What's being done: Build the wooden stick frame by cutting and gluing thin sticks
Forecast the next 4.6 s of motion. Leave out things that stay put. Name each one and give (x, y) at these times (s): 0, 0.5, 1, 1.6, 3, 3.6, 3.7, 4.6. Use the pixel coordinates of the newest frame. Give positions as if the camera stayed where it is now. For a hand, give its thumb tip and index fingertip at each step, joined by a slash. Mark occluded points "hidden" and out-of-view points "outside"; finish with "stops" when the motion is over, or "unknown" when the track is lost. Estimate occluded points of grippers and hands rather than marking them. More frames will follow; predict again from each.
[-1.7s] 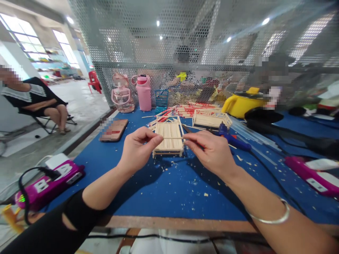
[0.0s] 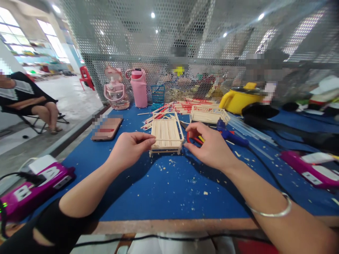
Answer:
right hand: (186, 143)/(184, 132) (183, 140)/(180, 141) (183, 140)/(180, 141) (182, 142)/(182, 141) (183, 142)/(183, 137) (185, 139)/(182, 141) (185, 139)/(182, 141) (186, 143)/(182, 137)

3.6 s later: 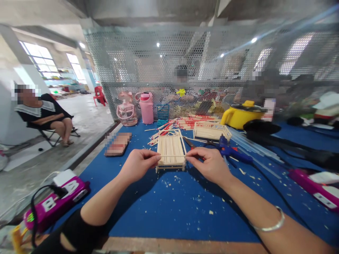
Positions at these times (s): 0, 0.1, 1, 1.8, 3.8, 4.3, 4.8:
wooden stick frame with slatted base: (171, 150) (171, 150) (171, 150) (171, 150) (171, 159) (169, 162) (169, 161)
thin wooden stick: (172, 156) (172, 156) (172, 156) (171, 156) (143, 148) (141, 143) (140, 146)
blue hot glue gun: (233, 152) (233, 152) (233, 152) (233, 152) (232, 151) (228, 172) (218, 169)
left hand: (161, 157)/(162, 159) (162, 156)/(162, 159) (162, 157)/(161, 159) (161, 161)/(160, 157) (155, 156)/(145, 159) (152, 152)/(142, 154) (153, 155)/(144, 158)
right hand: (188, 156)/(186, 158) (188, 156)/(185, 159) (189, 160)/(185, 155) (185, 157)/(182, 158) (224, 158)/(223, 159) (221, 175)/(219, 163) (216, 174)/(215, 160)

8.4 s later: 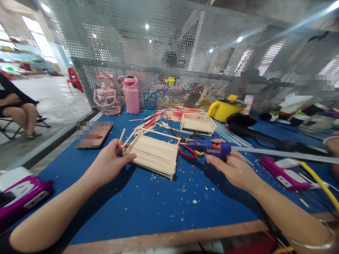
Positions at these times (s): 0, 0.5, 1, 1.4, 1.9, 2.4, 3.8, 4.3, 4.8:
wooden stick frame with slatted base: (155, 153) (155, 153) (160, 152) (163, 151) (161, 149) stops
thin wooden stick: (122, 137) (121, 137) (124, 132) (127, 128) (141, 141) (136, 141) (137, 144) stops
blue hot glue gun: (210, 147) (213, 143) (220, 168) (213, 170) (207, 170) (194, 164) (192, 168) (195, 165) (194, 165)
right hand: (208, 154)/(204, 153) (209, 150)/(207, 157) (218, 176)/(205, 184) (216, 180)/(207, 180) (209, 181)/(202, 180) (193, 174)/(189, 170) (191, 181)/(188, 180) (195, 175)/(190, 169) (195, 175)/(192, 169)

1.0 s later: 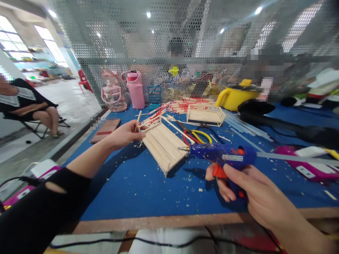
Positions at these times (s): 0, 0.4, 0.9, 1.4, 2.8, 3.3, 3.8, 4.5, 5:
thin wooden stick: (130, 126) (132, 122) (146, 134) (141, 134) (142, 136) (142, 136) (143, 136) (141, 188) (183, 201)
blue hot glue gun: (225, 157) (218, 159) (212, 159) (198, 154) (195, 157) (199, 154) (198, 155) (208, 161) (191, 158)
right hand: (223, 164)/(209, 173) (221, 169)/(212, 169) (213, 169)/(206, 169) (197, 163)/(193, 160) (194, 169)/(192, 169) (199, 163)/(195, 159) (199, 164)/(196, 158) (202, 168)/(207, 146) (202, 169)/(196, 149)

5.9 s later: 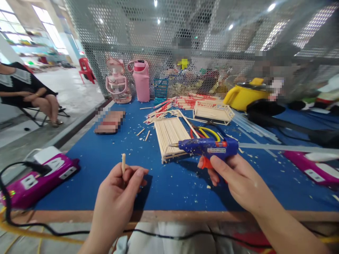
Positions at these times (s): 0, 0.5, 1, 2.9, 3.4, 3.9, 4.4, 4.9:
thin wooden stick: (123, 164) (124, 164) (124, 164) (144, 162) (178, 169) (181, 150) (179, 147) (179, 146)
blue hot glue gun: (210, 147) (209, 147) (209, 148) (220, 121) (226, 121) stops
left hand: (141, 168)/(133, 179) (142, 169)/(132, 182) (141, 169)/(132, 181) (144, 171)/(144, 168) (167, 181)/(175, 173) (166, 157)/(156, 149) (168, 156)/(165, 152) (169, 156)/(165, 152)
right hand: (211, 156)/(202, 161) (207, 156)/(205, 164) (210, 156)/(203, 155) (228, 127)/(224, 115) (219, 152)/(209, 141) (204, 147)/(198, 148) (199, 146)/(199, 149) (198, 144)/(195, 146)

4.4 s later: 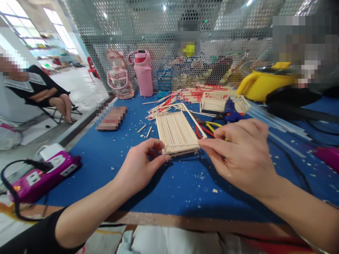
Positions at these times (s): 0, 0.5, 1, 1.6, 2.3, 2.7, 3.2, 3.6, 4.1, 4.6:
thin wooden stick: (181, 145) (180, 144) (180, 144) (182, 143) (193, 142) (192, 141) (192, 141) (188, 141) (178, 142) (177, 144)
left hand: (169, 155)/(166, 151) (169, 155)/(166, 150) (171, 158)/(166, 149) (180, 150)/(173, 131) (185, 142)/(179, 147) (178, 143)/(176, 151) (179, 143)/(175, 152) (180, 143)/(181, 148) (162, 156)/(157, 149) (164, 153)/(164, 153)
right hand: (204, 144)/(204, 148) (203, 142)/(200, 144) (203, 141)/(200, 142) (203, 142)/(199, 143) (212, 145)/(208, 137) (200, 144)/(197, 146) (200, 145)/(199, 144) (197, 141)/(192, 138) stops

